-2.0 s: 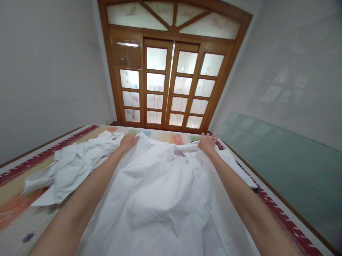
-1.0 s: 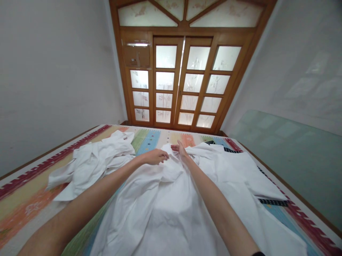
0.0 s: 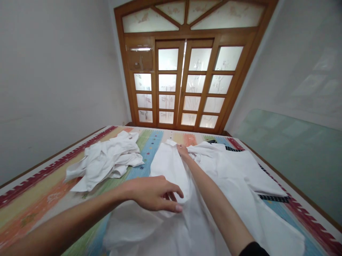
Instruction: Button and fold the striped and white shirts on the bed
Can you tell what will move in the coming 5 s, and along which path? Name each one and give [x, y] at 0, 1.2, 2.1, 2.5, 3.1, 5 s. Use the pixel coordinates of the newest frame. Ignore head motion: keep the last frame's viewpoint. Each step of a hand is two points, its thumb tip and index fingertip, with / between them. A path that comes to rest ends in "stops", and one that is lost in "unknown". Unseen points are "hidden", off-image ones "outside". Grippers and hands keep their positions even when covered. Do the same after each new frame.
left hand: [179, 200]/[182, 195] [176, 161]/[175, 156] [151, 142]/[147, 147] [140, 167]/[141, 166] [135, 139]/[134, 138] [100, 139]/[100, 139]
right hand: [177, 145]/[176, 148] [172, 162]/[172, 152] [171, 160]/[172, 155] stops

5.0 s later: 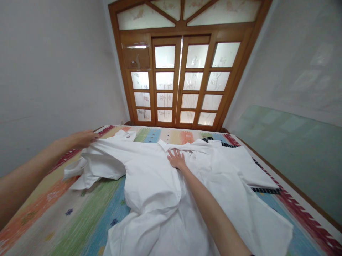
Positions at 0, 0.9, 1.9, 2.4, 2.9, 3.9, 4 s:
white long-sleeved button-up shirt: [179, 196] [173, 193] [172, 189] [174, 187] [175, 189] [175, 193] [175, 195]
left hand: [97, 138]/[96, 138] [96, 149]/[87, 151] [89, 134]/[75, 123] [93, 150]/[90, 153] [131, 200]/[122, 201] [110, 228]/[115, 211] [91, 232]/[97, 211]

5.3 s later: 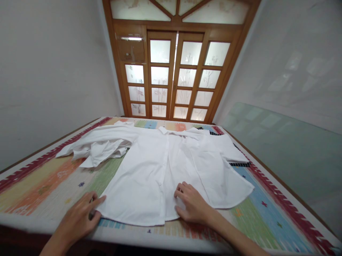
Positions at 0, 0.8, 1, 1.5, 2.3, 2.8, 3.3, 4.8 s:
white long-sleeved button-up shirt: [168, 168] [168, 169] [168, 168] [168, 164] [168, 163] [168, 167] [167, 164] [168, 160]
left hand: [96, 209]/[105, 199] [152, 140]/[152, 136] [157, 137]/[157, 134] [157, 136]/[156, 134] [168, 134]/[165, 133] [187, 137]/[183, 132] [168, 133]/[166, 133] [171, 128]/[169, 129]
right hand: [177, 209]/[176, 202] [239, 183]/[240, 179] [239, 183]/[242, 180] [243, 184]/[245, 189] [223, 175]/[227, 178] unknown

